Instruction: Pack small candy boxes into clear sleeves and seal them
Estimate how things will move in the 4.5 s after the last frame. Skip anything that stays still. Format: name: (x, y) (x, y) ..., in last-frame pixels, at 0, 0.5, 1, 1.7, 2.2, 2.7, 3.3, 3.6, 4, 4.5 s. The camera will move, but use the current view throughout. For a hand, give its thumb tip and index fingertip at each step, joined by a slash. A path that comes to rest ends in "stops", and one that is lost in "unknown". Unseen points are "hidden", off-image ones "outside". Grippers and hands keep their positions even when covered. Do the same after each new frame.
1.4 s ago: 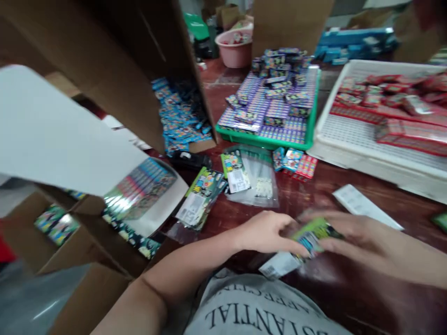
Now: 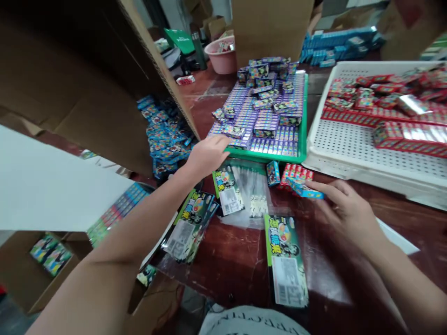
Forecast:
clear sleeve with green printed card: (286, 261) (286, 261) (286, 261) (286, 261) (286, 261) (286, 261) (286, 261) (286, 261) (286, 261) (296, 267)
blue candy box: (305, 190) (402, 276) (408, 297) outside (386, 289) (433, 295) (433, 295) (433, 295) (409, 305) (365, 279)
purple candy box: (234, 131) (250, 123) (365, 271) (379, 295) (386, 298) (393, 290) (393, 290) (395, 293) (398, 298) (378, 290)
red candy box: hidden hidden hidden hidden hidden hidden (388, 215) (414, 261) outside hidden
left hand: (226, 152)/(231, 141) (261, 127)/(256, 110) (358, 267)/(384, 258) (375, 269)/(397, 267) (357, 305)/(367, 250) (340, 205)/(351, 181) (389, 233)/(404, 200) outside (381, 323)/(439, 295) (307, 281)/(352, 314)
right hand: (318, 200)/(309, 186) (400, 294)/(397, 266) (388, 318)/(402, 261) outside (367, 320)/(380, 254) outside outside outside outside (386, 334)/(393, 269)

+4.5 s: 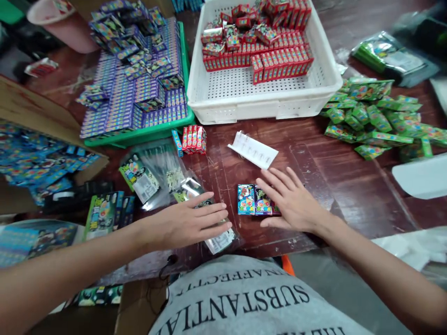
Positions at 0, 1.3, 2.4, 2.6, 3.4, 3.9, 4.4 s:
clear sleeve with green printed card: (207, 219) (209, 216) (219, 215) (220, 214) (222, 211) (223, 212) (219, 205)
blue candy box: (246, 199) (241, 209) hidden hidden hidden hidden hidden
purple candy box: (263, 201) (259, 210) (253, 213) hidden hidden hidden hidden
red candy box: hidden (277, 197) (261, 212) (259, 211) (250, 207) hidden hidden
green candy box: hidden (292, 201) hidden hidden (263, 208) (255, 210) (252, 190)
left hand: (205, 226)/(233, 229) (218, 234)/(218, 199) (226, 234)/(231, 199) (228, 232)/(231, 198) (231, 228)/(233, 196) (232, 231)/(237, 198) (229, 220)/(227, 186)
right hand: (263, 227)/(257, 183) (248, 229)/(239, 201) (255, 228)/(244, 202) (262, 236)/(248, 196) (260, 232)/(247, 193) (263, 224)/(248, 198) (262, 207)/(251, 178)

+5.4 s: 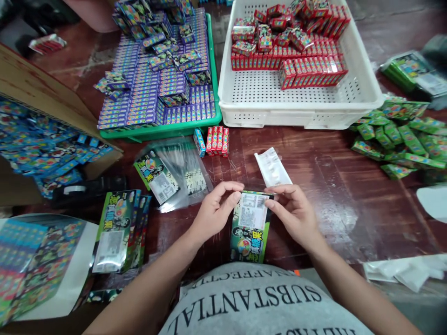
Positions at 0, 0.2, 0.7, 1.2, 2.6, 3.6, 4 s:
clear sleeve with green printed card: (250, 226) (247, 225) (245, 228) (255, 225) (253, 226) (233, 237) (226, 240)
left hand: (239, 195)/(242, 192) (238, 191)/(240, 185) (243, 192)/(241, 193) (259, 194)/(258, 194) (255, 199)/(256, 192) (222, 231)/(221, 198) (211, 212)/(212, 209)
right hand: (269, 203)/(271, 190) (265, 201)/(264, 192) (258, 195)/(259, 195) (278, 157)/(280, 151) (261, 199)/(256, 169) (249, 216)/(264, 184) (240, 217)/(250, 187)

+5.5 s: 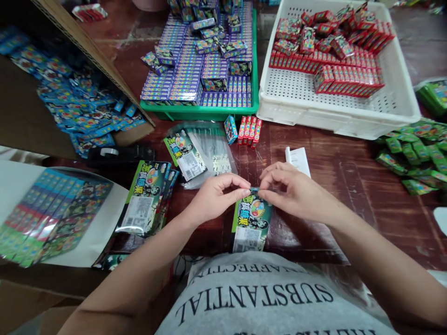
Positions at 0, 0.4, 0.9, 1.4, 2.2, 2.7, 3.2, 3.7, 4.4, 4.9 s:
clear sleeve with green printed card: (251, 221) (236, 226) (132, 202) (171, 177) stops
clear sleeve with green printed card: (185, 154) (185, 154) (183, 160) (246, 201) (259, 203) (240, 205) (243, 193) stops
blue candy box: (230, 129) (230, 129) (230, 129) (230, 129) (230, 129) (230, 129) (227, 127) (329, 210) (339, 215) (290, 207)
purple candy box: hidden hidden hidden hidden hidden hidden (217, 79) (255, 135) (310, 216) (320, 218)
left hand: (249, 192)/(248, 191) (228, 195)/(230, 192) (124, 159)/(126, 160) (246, 192)/(253, 175) (264, 202)/(262, 193) unknown
right hand: (263, 194)/(265, 193) (243, 197)/(235, 189) (202, 186)/(195, 181) (258, 228)/(247, 191) (278, 192)/(274, 176) (249, 186)/(251, 181) (227, 133)/(226, 136) (321, 204)/(315, 195) (327, 228)/(338, 192) (288, 223)/(285, 187)

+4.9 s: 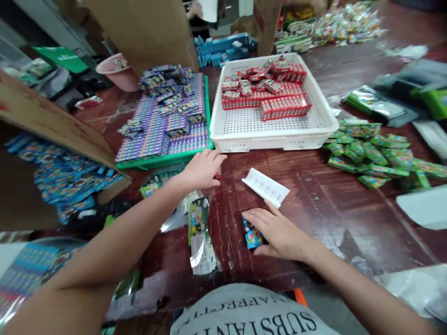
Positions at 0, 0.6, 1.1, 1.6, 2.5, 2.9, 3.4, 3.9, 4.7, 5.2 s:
clear sleeve with green printed card: (201, 234) (201, 234) (201, 234) (201, 234) (211, 231) (214, 236) (208, 242) (211, 242) (230, 236) (235, 234)
purple candy box: (280, 240) (289, 242) (289, 242) (289, 242) (276, 232) (274, 230) (271, 228) (272, 231) (273, 235) (278, 240)
red candy box: (217, 176) (261, 202) (309, 231) (307, 224) stops
green candy box: hidden (337, 147) (335, 214) (336, 219) (329, 228) stops
left hand: (217, 182)/(223, 160) (286, 223)/(302, 211) (312, 248)/(324, 205) (238, 253)/(260, 231) (211, 258)/(232, 227) (226, 263)/(228, 219) (219, 260)/(222, 229) (221, 259)/(219, 220) (239, 255)/(239, 218) (240, 254)/(244, 216)
right hand: (254, 251)/(240, 216) (329, 151)/(339, 144) (346, 203)/(336, 200) (328, 228)/(328, 203) (270, 242)/(275, 210) (251, 257)/(249, 218) (226, 244)/(225, 237) (260, 247)/(250, 216) (262, 261)/(259, 214) (288, 257)/(275, 224)

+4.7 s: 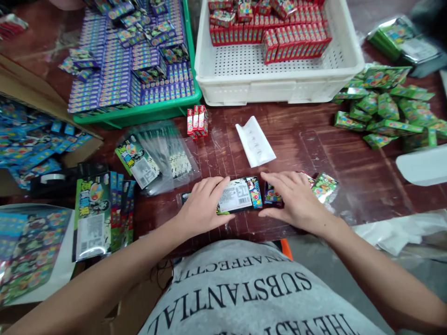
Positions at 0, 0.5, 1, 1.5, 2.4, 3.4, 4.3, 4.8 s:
clear sleeve with green printed card: (223, 197) (228, 196) (236, 197) (243, 192) (245, 193) (219, 210) (205, 210) (203, 210)
red candy box: (307, 181) (307, 181) (307, 181) (296, 190) (274, 192) hidden hidden hidden
green candy box: (324, 187) (324, 187) (324, 187) (311, 199) (287, 197) hidden hidden hidden
left hand: (233, 215)/(233, 180) (234, 214)/(239, 178) (240, 218)/(249, 181) (245, 211)/(252, 177) (250, 211)/(258, 177) (218, 193)/(214, 177) (193, 179)/(197, 173) (196, 176)/(199, 178)
right hand: (257, 219)/(256, 174) (284, 215)/(273, 184) (278, 219)/(271, 183) (297, 209)/(301, 177) (299, 212)/(287, 182) (239, 186)/(229, 176) (221, 180)/(218, 172) (212, 173)/(216, 176)

